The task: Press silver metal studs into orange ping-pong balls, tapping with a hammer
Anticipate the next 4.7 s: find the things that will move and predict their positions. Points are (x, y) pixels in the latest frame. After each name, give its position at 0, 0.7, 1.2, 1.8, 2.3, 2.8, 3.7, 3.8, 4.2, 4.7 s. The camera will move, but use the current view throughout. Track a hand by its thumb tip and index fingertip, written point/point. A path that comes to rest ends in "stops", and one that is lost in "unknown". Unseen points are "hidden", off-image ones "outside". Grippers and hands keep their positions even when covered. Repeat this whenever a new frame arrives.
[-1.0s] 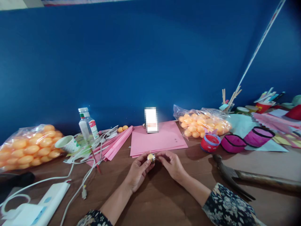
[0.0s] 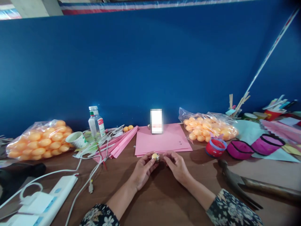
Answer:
left hand: (155, 159)/(155, 152) (156, 161)/(154, 151) (156, 162)/(154, 151) stops
right hand: (165, 157)/(164, 157) (162, 160)/(163, 162) stops

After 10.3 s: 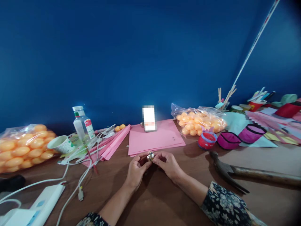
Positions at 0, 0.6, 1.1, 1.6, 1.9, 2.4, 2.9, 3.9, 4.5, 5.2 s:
left hand: (152, 162)/(149, 154) (153, 163)/(150, 155) (147, 157)/(148, 153) (150, 158)/(151, 154) (148, 158)/(149, 156) (151, 161)/(151, 154) (151, 161)/(150, 153) (150, 161)/(149, 151) (151, 162)/(150, 153) (151, 163)/(152, 156)
right hand: (154, 160)/(156, 162) (154, 159)/(156, 161) (154, 159)/(152, 155) (154, 164)/(150, 154) (153, 165)/(149, 155) (153, 162)/(151, 154) (154, 161)/(152, 153) (153, 162)/(152, 153) (154, 161)/(154, 152) (155, 159)/(156, 154)

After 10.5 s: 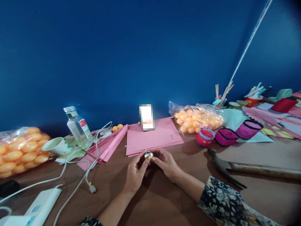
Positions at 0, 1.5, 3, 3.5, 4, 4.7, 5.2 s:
right hand: (152, 159)/(151, 152) (153, 159)/(150, 153) (174, 137)/(173, 138) (174, 138)/(172, 139) (175, 140)/(172, 141) (176, 140)/(174, 142) unknown

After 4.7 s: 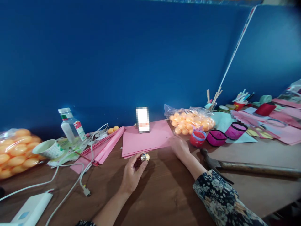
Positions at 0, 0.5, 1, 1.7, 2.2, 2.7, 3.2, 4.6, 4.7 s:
left hand: (146, 162)/(144, 153) (146, 162)/(144, 153) (146, 162)/(144, 153) (144, 161)/(142, 150) (143, 159)/(139, 148) (146, 162)/(143, 151) unknown

